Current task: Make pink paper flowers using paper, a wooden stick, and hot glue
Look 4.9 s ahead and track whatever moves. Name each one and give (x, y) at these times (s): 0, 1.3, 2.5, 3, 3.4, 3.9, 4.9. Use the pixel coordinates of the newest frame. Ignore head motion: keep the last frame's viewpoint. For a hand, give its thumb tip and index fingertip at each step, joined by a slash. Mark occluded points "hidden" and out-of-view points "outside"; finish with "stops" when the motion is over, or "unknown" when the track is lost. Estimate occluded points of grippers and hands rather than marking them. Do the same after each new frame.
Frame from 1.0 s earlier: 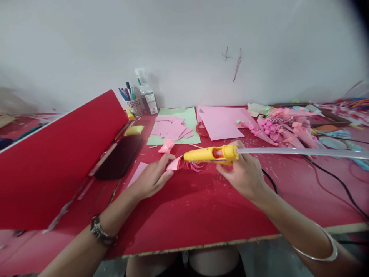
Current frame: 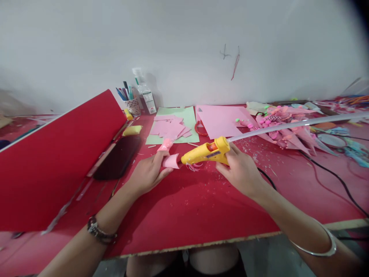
yellow hot glue gun: (212, 152) (234, 132) (281, 148) stops
pink paper cone: (171, 162) (170, 159) (177, 177) (174, 186) (178, 186) stops
bunch of curled pink paper petals: (194, 166) (194, 166) (194, 166) (188, 162) (180, 160) (174, 169) (174, 168)
left hand: (170, 168)/(167, 158) (167, 164)/(167, 157) (177, 180)/(177, 176) (176, 192)/(180, 176) (178, 172)/(177, 149) (180, 179)/(181, 152) (180, 176)/(182, 158)
right hand: (220, 161)/(215, 147) (231, 145)/(237, 132) (261, 174)/(260, 168) (194, 158)/(190, 156) (195, 162)/(187, 161) (193, 178)/(183, 178) (191, 165)/(185, 161)

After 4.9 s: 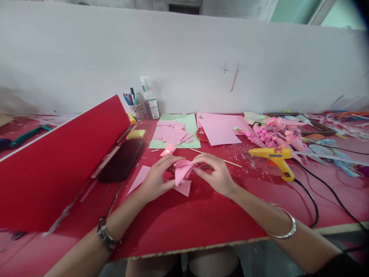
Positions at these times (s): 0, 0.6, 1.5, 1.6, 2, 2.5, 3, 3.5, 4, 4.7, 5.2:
left hand: (185, 179)/(186, 162) (186, 188)/(188, 161) (182, 177)/(189, 166) (181, 174)/(188, 165) (182, 171)/(185, 162) (184, 175)/(184, 166) (186, 177)/(181, 169) (189, 185)/(189, 159) (187, 178)/(189, 164) (187, 181)/(187, 162) (186, 177)/(186, 164)
right hand: (196, 169)/(190, 165) (198, 168)/(193, 168) (197, 171)/(193, 172) (197, 171)/(193, 173) (190, 179)/(193, 155) (188, 177)/(185, 162) (191, 175)/(185, 170) (192, 176)/(183, 171) (190, 177)/(188, 159) (193, 171)/(189, 166) (193, 171)/(190, 167)

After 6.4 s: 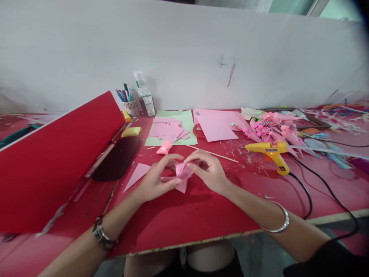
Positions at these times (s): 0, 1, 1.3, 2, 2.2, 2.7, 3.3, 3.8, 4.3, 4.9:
bunch of curled pink paper petals: (184, 171) (183, 168) (182, 164) (186, 162) (184, 164) (189, 166) (188, 166) (186, 167) stops
left hand: (180, 179)/(182, 161) (182, 172)/(185, 162) (179, 165)/(181, 158) (181, 171)/(183, 157) (182, 172)/(184, 156) (181, 169)/(182, 170) (180, 169)/(180, 171) (179, 169)/(179, 171) (182, 173)/(179, 173) (184, 176)/(187, 162)
right hand: (188, 166)/(185, 164) (188, 165)/(183, 162) (183, 175)/(180, 156) (188, 165)/(184, 157) (188, 164)/(184, 162) (188, 166)/(182, 155) (194, 156)/(180, 155) (188, 164)/(181, 157) (188, 165)/(183, 158) (187, 165)/(180, 162)

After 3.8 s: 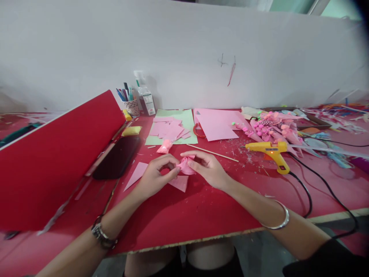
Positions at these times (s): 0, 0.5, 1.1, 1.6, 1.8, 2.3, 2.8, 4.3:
left hand: (180, 168)/(180, 170) (183, 172)/(179, 172) (185, 175)/(188, 160) (183, 173)/(185, 166) (183, 174)/(184, 167) (185, 177)/(185, 162) (186, 175)/(187, 162) (182, 164)/(184, 159)
right hand: (188, 163)/(181, 156) (189, 163)/(183, 157) (188, 163)/(180, 161) (187, 163)/(179, 164) (187, 164)/(181, 160) (187, 163)/(185, 165) (189, 159)/(186, 162) (184, 172)/(179, 155)

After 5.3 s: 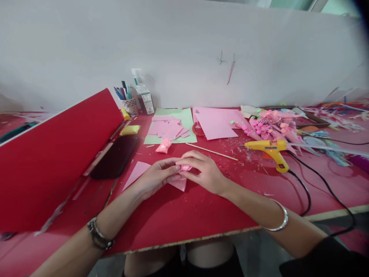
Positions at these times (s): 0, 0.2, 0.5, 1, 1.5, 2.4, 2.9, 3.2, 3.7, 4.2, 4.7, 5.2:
bunch of curled pink paper petals: (184, 166) (185, 167) (184, 166) (185, 165) (186, 163) (186, 162) (188, 162) (187, 162) (185, 162) (185, 162) (187, 161) (192, 157)
left hand: (181, 168)/(185, 161) (181, 168)/(185, 161) (181, 167)/(185, 159) (181, 166)/(184, 159) (181, 166)/(184, 159) (181, 165)/(181, 159) (181, 166)/(180, 162) (179, 165)/(180, 160) (182, 165)/(180, 161) (180, 165)/(178, 162) (180, 169)/(182, 159) (180, 181)/(180, 179)
right hand: (183, 172)/(175, 166) (183, 174)/(175, 166) (183, 173)/(175, 164) (183, 171)/(176, 163) (184, 168)/(178, 160) (183, 169)/(178, 160) (184, 168)/(182, 164) (186, 166)/(182, 161) (185, 167)/(180, 161) (184, 167)/(179, 162) (186, 165)/(183, 161) (188, 161)/(187, 158)

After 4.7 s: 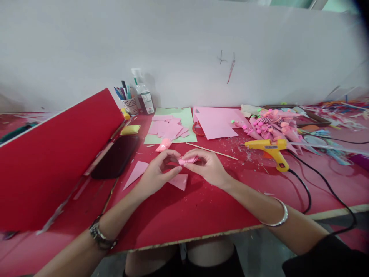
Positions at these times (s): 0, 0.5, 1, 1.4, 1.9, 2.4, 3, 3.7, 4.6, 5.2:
pink paper cone: (180, 182) (177, 180) (174, 171) (174, 172) (175, 174) (173, 173) (171, 175) (186, 169) hidden hidden
bunch of curled pink paper petals: (187, 160) (192, 157) (189, 162) (187, 165) (187, 168) (182, 167) (175, 167) (190, 163) (186, 169) (181, 168)
left hand: (181, 168)/(182, 158) (181, 180)/(181, 178) (189, 178)/(179, 171) (188, 178)/(180, 171) (186, 179)/(179, 172) (190, 179)/(185, 168) (188, 179)/(184, 174) (190, 178)/(194, 168) (190, 169)/(191, 168) (190, 168)/(192, 168)
right hand: (186, 165)/(183, 161) (188, 161)/(187, 157) (186, 168)/(184, 164) (184, 172)/(182, 166) (183, 175)/(181, 171) (188, 169)/(179, 161) (179, 191)/(175, 158) (191, 174)/(185, 166) (185, 176)/(179, 156) (187, 173)/(179, 155)

